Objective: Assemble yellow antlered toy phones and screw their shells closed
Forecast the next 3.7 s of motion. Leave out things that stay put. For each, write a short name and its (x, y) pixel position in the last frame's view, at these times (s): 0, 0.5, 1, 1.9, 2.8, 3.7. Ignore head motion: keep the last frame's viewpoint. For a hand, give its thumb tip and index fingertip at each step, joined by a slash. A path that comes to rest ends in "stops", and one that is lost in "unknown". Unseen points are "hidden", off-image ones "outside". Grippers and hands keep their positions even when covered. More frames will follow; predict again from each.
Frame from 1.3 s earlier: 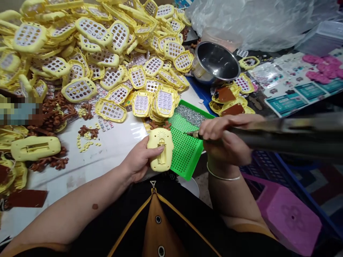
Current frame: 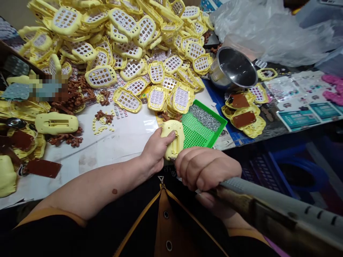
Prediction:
yellow antlered toy phone: (173, 139) (161, 127) (163, 125) (163, 126) (166, 126) (86, 156)
gray electric screwdriver: (263, 211) (301, 178) (281, 122) (297, 168) (281, 174) hidden
left hand: (179, 133)/(176, 127) (162, 120)/(160, 116) (170, 126)/(163, 116) (170, 127)/(162, 117) (173, 126)/(165, 116) (75, 138)/(105, 149)
right hand: (194, 204)/(207, 199) (255, 170)/(260, 165) (218, 122)/(225, 114) (231, 162)/(249, 147) (207, 166)/(213, 162) (192, 197)/(206, 199)

